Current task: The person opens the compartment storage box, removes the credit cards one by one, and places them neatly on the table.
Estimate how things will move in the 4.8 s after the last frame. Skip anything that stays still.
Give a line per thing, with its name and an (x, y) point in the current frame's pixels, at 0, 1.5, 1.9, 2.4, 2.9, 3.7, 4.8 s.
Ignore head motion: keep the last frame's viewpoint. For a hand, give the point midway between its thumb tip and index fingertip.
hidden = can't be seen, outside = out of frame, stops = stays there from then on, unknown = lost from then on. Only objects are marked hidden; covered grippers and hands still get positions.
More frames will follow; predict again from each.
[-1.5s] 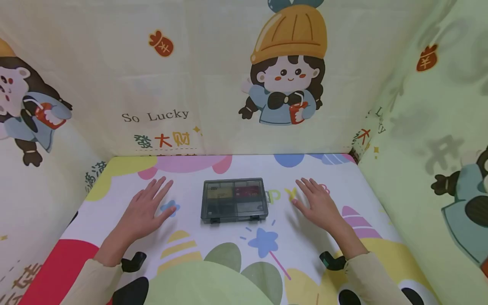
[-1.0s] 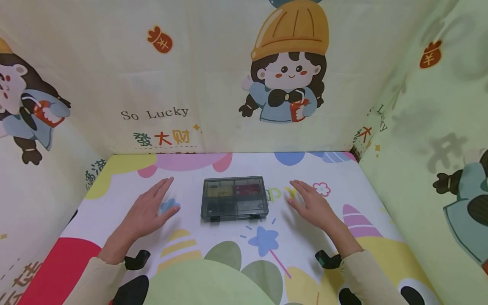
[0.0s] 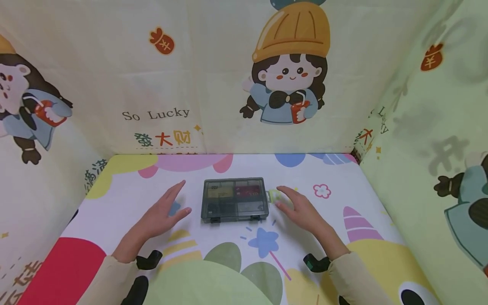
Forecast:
left hand: (186, 197) (202, 205) (205, 207) stops
right hand: (277, 197) (263, 212) (261, 220) (259, 221) (259, 222) (258, 224) (263, 217)

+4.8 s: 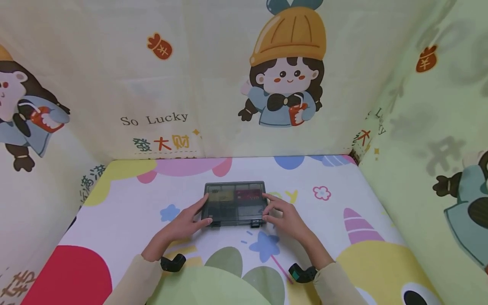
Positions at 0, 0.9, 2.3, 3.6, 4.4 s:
right hand: (263, 220) (261, 204) stops

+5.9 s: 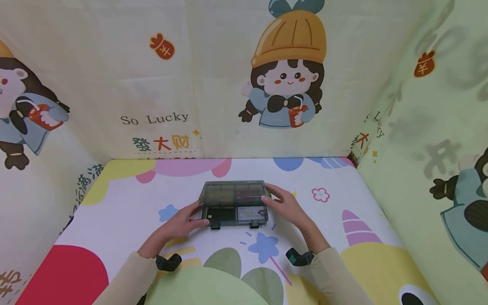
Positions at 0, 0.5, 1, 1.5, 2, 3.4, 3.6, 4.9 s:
right hand: (263, 192) (263, 186) (262, 182) (262, 180) (266, 176) (265, 171) stops

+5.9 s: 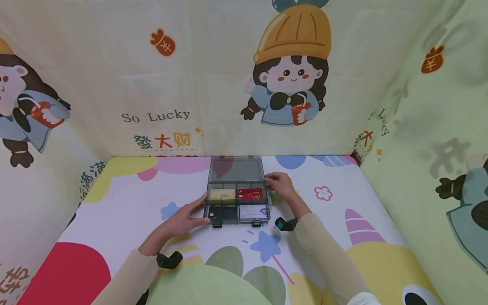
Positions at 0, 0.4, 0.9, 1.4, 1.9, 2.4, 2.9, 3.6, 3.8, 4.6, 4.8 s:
left hand: (206, 208) (207, 207) (205, 202) (204, 198) stops
right hand: (265, 178) (266, 179) (265, 179) (259, 177) (249, 180) (239, 184) (233, 187) (232, 190) (231, 190) (228, 192) (226, 192)

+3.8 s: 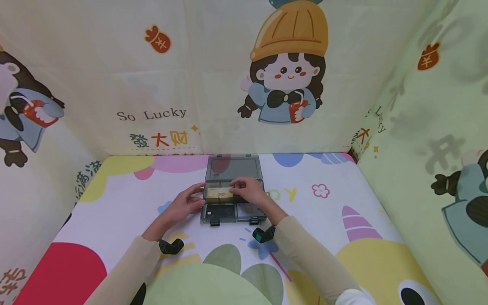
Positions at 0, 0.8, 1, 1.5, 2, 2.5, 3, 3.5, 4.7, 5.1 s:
gold credit card: (220, 192) (220, 193) (219, 193) (219, 193) (219, 192) (219, 192) (219, 190) (221, 185) (243, 181) (249, 180)
right hand: (229, 189) (225, 191) (224, 191) (223, 192) (223, 191) (226, 191) (226, 187) (228, 183) (251, 175) (258, 174)

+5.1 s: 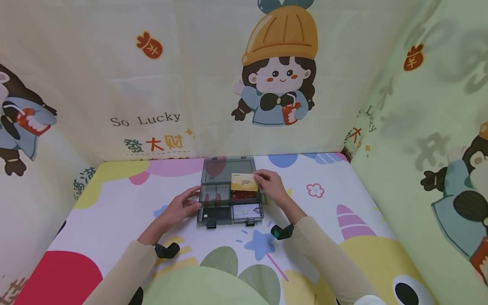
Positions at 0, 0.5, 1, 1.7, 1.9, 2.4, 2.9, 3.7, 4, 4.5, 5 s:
gold credit card: (244, 182) (251, 182) (255, 181) (263, 180) (264, 181) (267, 182) (269, 182) (272, 183) (270, 187) stops
right hand: (253, 176) (260, 176) (263, 175) (271, 174) (273, 174) (276, 175) (278, 176) (281, 176) (279, 179) stops

